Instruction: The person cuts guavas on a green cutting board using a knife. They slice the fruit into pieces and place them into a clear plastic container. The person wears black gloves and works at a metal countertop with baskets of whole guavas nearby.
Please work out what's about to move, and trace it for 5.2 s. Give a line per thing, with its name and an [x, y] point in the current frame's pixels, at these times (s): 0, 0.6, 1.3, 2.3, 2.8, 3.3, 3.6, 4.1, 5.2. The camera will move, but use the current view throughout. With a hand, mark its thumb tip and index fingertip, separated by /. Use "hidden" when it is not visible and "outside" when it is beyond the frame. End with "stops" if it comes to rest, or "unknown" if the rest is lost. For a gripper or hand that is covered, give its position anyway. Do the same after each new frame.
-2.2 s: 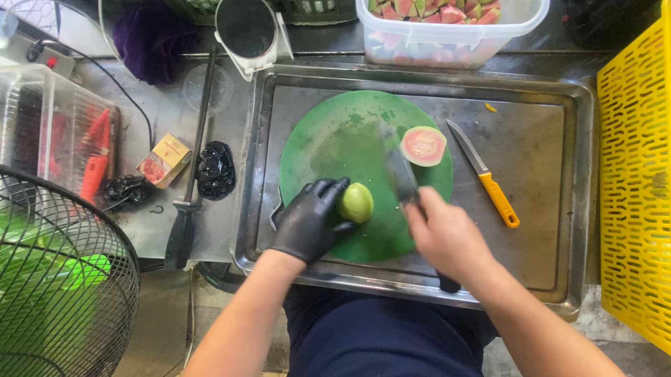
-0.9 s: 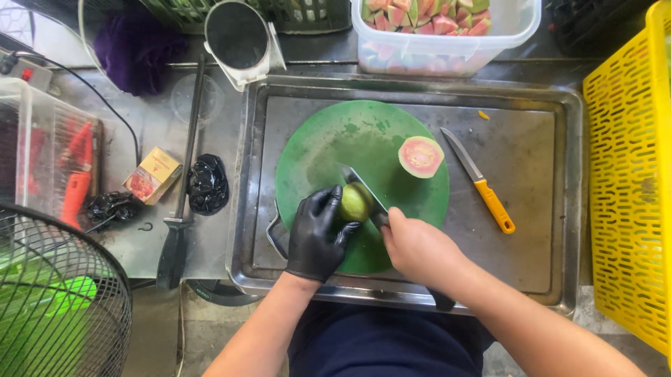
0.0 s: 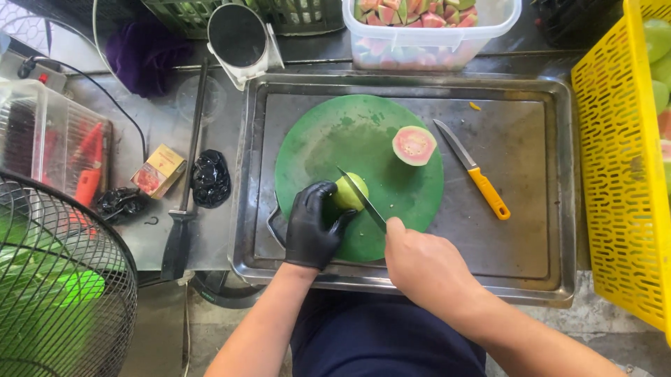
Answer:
large black-handled kitchen knife: [380, 220] [375, 218] [364, 209] [349, 219] [352, 218] [366, 225] [403, 209] [417, 218] [393, 216]
left hand: [351, 211]/[331, 184] [349, 212]/[331, 185] [343, 215]/[330, 186] [337, 146]/[341, 133] [342, 146]/[350, 131] [332, 149]/[330, 129] [362, 220]/[357, 163] [369, 193]/[358, 172] [353, 223]/[357, 199]
right hand: [392, 245]/[401, 245] [389, 248]/[398, 247] [374, 227]/[380, 226] [356, 260]/[362, 223] [360, 254]/[366, 222] [370, 253]/[372, 223] [410, 243]/[403, 215] [421, 243]/[416, 216] [399, 246]/[399, 214]

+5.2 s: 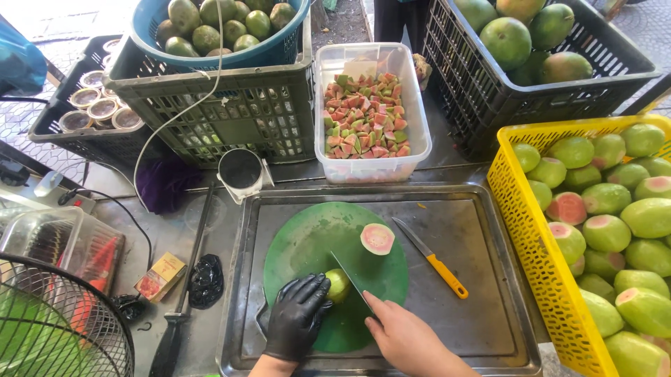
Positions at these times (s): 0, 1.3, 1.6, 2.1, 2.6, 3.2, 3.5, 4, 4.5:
large black-handled kitchen knife: [362, 296] [361, 291] [366, 289] [359, 281] [314, 241] [142, 192] [212, 197] [373, 292] [374, 291]
green guava half with pink flesh: [334, 285] [309, 277] [307, 277] [323, 283] [347, 272] [330, 270] [329, 276] [329, 287] [335, 285]
left hand: [327, 306]/[328, 282] [307, 286]/[308, 268] [307, 279]/[308, 262] [355, 283]/[348, 258] [338, 284]/[336, 263] [325, 294]/[317, 269] [325, 292]/[313, 269] [327, 303]/[313, 272] [334, 297]/[324, 274]
right hand: [369, 324]/[368, 295] [368, 316]/[361, 288] [375, 314]/[366, 288] [372, 315]/[365, 292] [326, 269]/[316, 244] [171, 224]/[161, 178] [249, 230]/[226, 194] [379, 312]/[377, 285] [382, 312]/[383, 296]

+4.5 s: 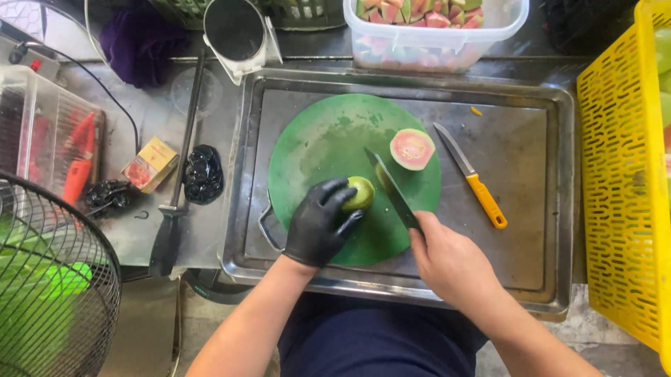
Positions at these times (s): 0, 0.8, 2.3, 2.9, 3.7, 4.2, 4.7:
large black-handled kitchen knife: [406, 213] [399, 226] [381, 213] [381, 228] [386, 227] [364, 205] [373, 231]
left hand: [358, 213]/[350, 186] [356, 212]/[353, 192] [348, 213]/[342, 189] [344, 215]/[342, 203] stops
right hand: [411, 236]/[415, 218] [413, 257]/[413, 229] [390, 237]/[396, 227] [395, 261]/[401, 251] [401, 261]/[407, 252] [370, 234]/[376, 224] [386, 263]/[393, 258]

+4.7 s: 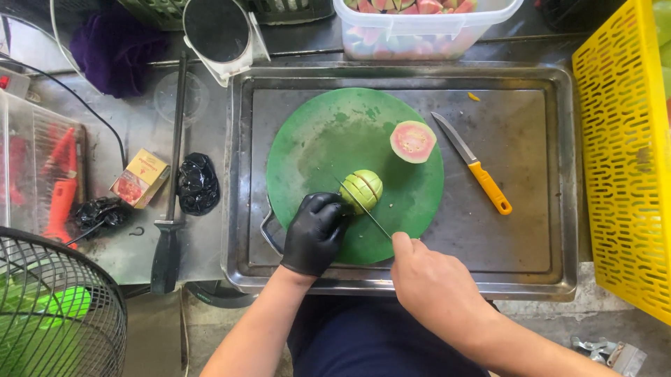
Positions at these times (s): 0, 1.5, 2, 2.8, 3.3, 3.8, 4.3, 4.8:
large black-handled kitchen knife: [383, 230] [444, 211] [455, 217] [463, 210] [440, 198] [434, 203] [418, 192] [422, 208]
green guava half with pink flesh: [361, 192] [352, 171] outside hidden hidden hidden hidden hidden
green guava half with pink flesh: [412, 141] [412, 141] [412, 141] [387, 169] [386, 176] [394, 185] stops
left hand: [347, 219]/[347, 208] [368, 166]/[369, 156] outside [400, 166]/[388, 148] [391, 196]/[374, 163] [402, 208]/[388, 169] [394, 204]/[386, 175] [397, 203]/[384, 174]
right hand: [400, 262]/[406, 257] [448, 237]/[449, 242] [458, 233]/[446, 233] [464, 228]/[456, 231] [449, 220]/[455, 216] [441, 223]/[448, 220] [422, 209]/[434, 209] [428, 228]/[439, 227]

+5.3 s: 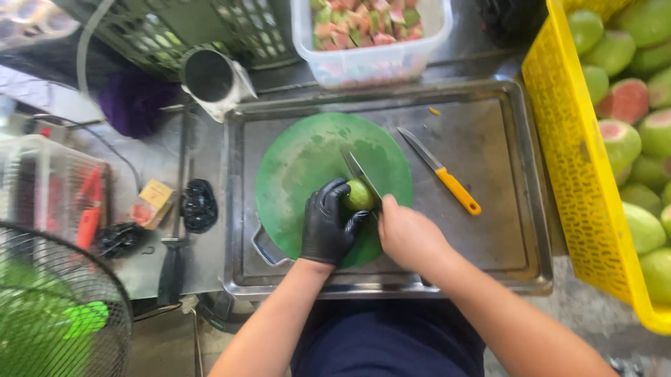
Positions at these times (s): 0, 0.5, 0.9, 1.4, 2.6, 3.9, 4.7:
large black-handled kitchen knife: [374, 199] [373, 199] [385, 209] [389, 216] [371, 224] [369, 216] [353, 223]
left hand: [361, 212]/[344, 187] [362, 219]/[344, 194] [357, 218]/[345, 193] [356, 225]/[341, 205] [395, 155]/[389, 144] [386, 151]/[391, 141] [367, 160]/[372, 146]
right hand: [382, 219]/[390, 216] [378, 215]/[388, 214] [387, 224]/[383, 202] [395, 243]/[398, 223] [385, 258]/[385, 235] [381, 253]/[382, 226] [363, 267]/[367, 230]

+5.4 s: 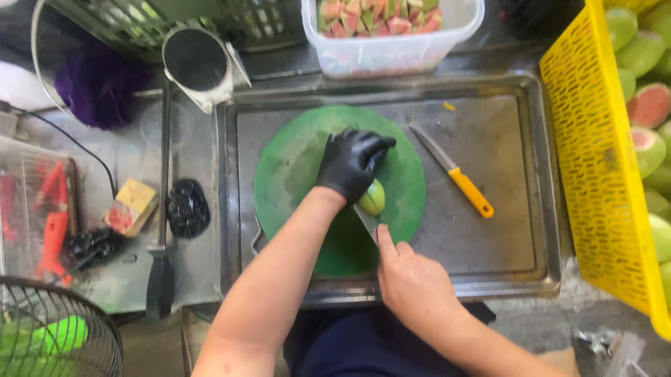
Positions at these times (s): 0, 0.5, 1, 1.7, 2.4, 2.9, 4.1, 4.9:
large black-handled kitchen knife: [368, 220] [373, 218] [381, 215] [386, 217] [394, 213] [400, 211] [393, 212] [395, 231]
green guava half with pink flesh: [368, 197] [368, 197] [368, 197] [372, 190] [351, 187] [352, 188] [350, 202] [350, 200]
left hand: [383, 149]/[393, 140] [379, 150]/[390, 140] [380, 145]/[392, 135] [350, 203]/[385, 166] [358, 207]/[363, 171] [342, 205]/[352, 181] [353, 224]/[347, 203] [349, 221]/[346, 203]
right hand: [385, 262]/[384, 224] [393, 258]/[390, 223] [396, 253]/[395, 218] [400, 248]/[397, 218] [472, 270]/[457, 238] [405, 241]/[404, 210] [397, 233]/[398, 210] [410, 258]/[410, 239]

